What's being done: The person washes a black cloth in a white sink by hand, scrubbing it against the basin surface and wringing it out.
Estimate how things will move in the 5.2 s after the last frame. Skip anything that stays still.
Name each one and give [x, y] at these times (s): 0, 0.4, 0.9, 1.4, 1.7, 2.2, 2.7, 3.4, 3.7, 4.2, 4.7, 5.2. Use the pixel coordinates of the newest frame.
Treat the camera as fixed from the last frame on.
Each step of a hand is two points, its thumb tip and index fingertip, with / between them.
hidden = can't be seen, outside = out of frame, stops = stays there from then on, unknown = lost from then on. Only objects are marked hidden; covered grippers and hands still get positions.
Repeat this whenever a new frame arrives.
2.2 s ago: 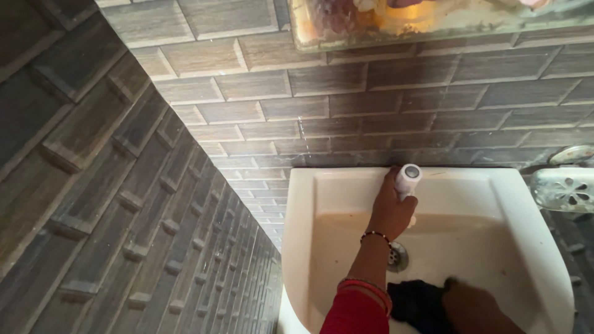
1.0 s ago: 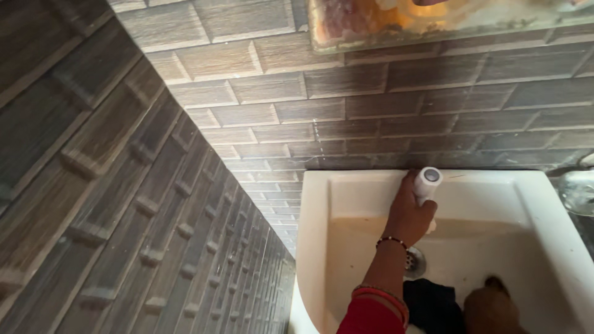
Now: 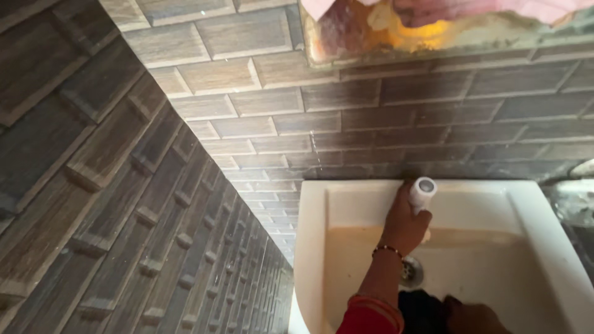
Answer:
black cloth: [424, 310] [426, 316] [437, 331] [439, 333] [451, 322] [440, 317] [437, 311] [414, 317] [419, 317] [422, 316] [388, 282] [392, 290]
left hand: [429, 212]/[417, 178] [428, 212]/[415, 179] [430, 212]/[417, 179] [428, 213]/[414, 180] [433, 215]/[419, 181] [366, 237]/[380, 213] [351, 253]/[369, 231] [347, 249]/[343, 249] [346, 250]/[343, 250] [345, 249]/[346, 242] [334, 234]/[339, 216] [335, 233]/[341, 216]
right hand: [458, 311]/[460, 305] [453, 306]/[454, 298] [445, 308]/[445, 294] [464, 299]/[465, 280] [439, 292]/[438, 271] [427, 295]/[420, 267] [396, 286]/[387, 265] outside outside outside [370, 214]/[371, 209] [375, 226]/[358, 202]

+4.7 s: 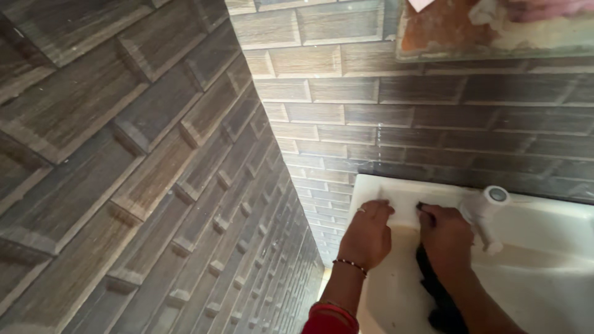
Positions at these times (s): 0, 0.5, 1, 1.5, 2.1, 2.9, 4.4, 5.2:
black cloth: [436, 286] [440, 294] [437, 314] [425, 263] [453, 289] [407, 264] [409, 273] [403, 266]
left hand: [385, 228]/[393, 211] [386, 228]/[394, 211] [383, 227]/[389, 206] [384, 226]/[388, 206] [379, 226]/[379, 202] [360, 216]/[359, 191] [350, 205]/[348, 187] [355, 201]/[352, 192]
right hand: [424, 215]/[425, 210] [427, 228]/[412, 202] [407, 232]/[389, 212] [437, 242]/[445, 239] [395, 234]/[398, 232] [379, 193]/[378, 189] [362, 213]/[359, 183] [358, 201]/[361, 176]

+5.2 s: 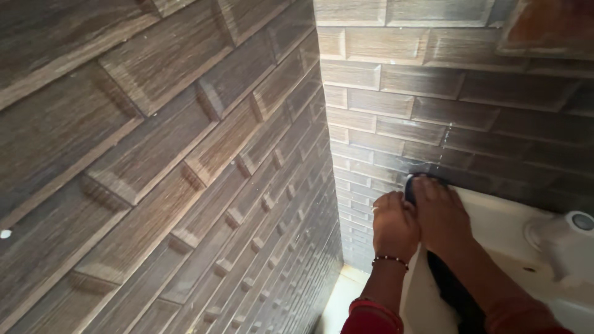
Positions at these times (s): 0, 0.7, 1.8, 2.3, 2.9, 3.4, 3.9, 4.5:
black cloth: [448, 283] [451, 287] [467, 295] [462, 293] [453, 292] [449, 287] [456, 291] [453, 297]
left hand: [407, 204]/[404, 194] [416, 214]/[405, 202] [407, 220]/[404, 202] [404, 215]/[399, 199] [407, 214]/[401, 202] [414, 218]/[405, 203] [406, 214]/[403, 199] [397, 201]/[399, 191]
right hand: [407, 205]/[415, 179] [416, 215]/[431, 188] [451, 238]/[468, 209] [463, 256]/[462, 220] [438, 255]/[437, 215] [423, 228]/[426, 203] [424, 233]/[430, 201] [410, 236]/[414, 204]

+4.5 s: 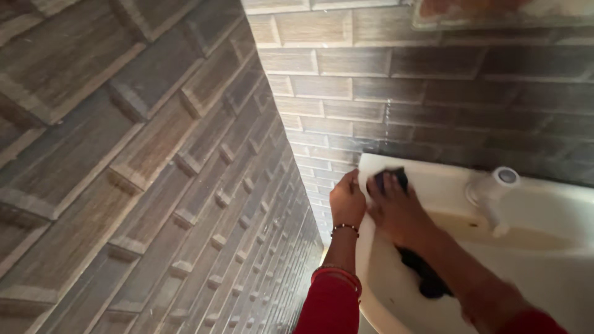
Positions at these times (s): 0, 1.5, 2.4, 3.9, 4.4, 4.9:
black cloth: [414, 258] [414, 252] [413, 243] [421, 252] [416, 254] [421, 253]
left hand: [356, 177]/[358, 168] [354, 185]/[355, 166] [354, 176]/[358, 180] stops
right hand: [371, 208]/[372, 178] [361, 199]/[360, 166] [411, 192]/[409, 183] [412, 191]/[400, 174] [414, 209]/[395, 192] [406, 205]/[393, 187]

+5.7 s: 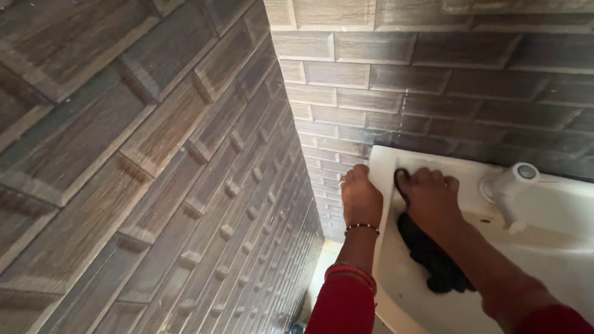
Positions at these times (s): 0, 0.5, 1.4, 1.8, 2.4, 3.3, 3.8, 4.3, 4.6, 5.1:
left hand: [365, 182]/[367, 168] [365, 180]/[369, 168] [385, 173]/[369, 168] [382, 173]/[367, 170] [384, 173]/[372, 170] [378, 174]/[371, 170] [377, 172]/[370, 169] [378, 174]/[371, 169] [377, 175]/[370, 167] [378, 179]/[368, 164]
right hand: [415, 195]/[400, 176] [422, 187]/[412, 174] [420, 202]/[410, 188] [408, 184]/[403, 170] [429, 187]/[426, 166] [454, 190]/[461, 185] [409, 175]/[407, 155] [414, 173]/[409, 154] [425, 180]/[421, 159] [418, 190]/[402, 171]

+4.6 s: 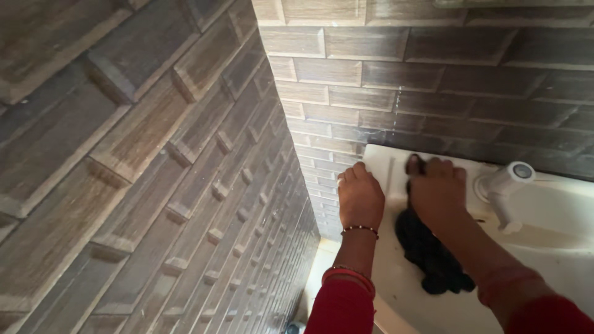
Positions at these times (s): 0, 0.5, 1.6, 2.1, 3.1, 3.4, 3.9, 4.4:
black cloth: [424, 249] [424, 252] [422, 249] [416, 247] [418, 252] [409, 251] [440, 243] [512, 229]
left hand: [369, 175]/[362, 168] [370, 180]/[360, 164] [366, 180]/[359, 165] [365, 179]/[358, 163] [366, 180]/[358, 162] [369, 177]/[359, 164] [429, 210]/[429, 174] [493, 179]/[526, 193]
right hand: [418, 180]/[413, 159] [411, 190]/[395, 171] [403, 185]/[393, 161] [425, 197]/[420, 176] [416, 187]/[420, 169] [409, 219]/[396, 184] [455, 201]/[448, 194] [571, 220]/[553, 218]

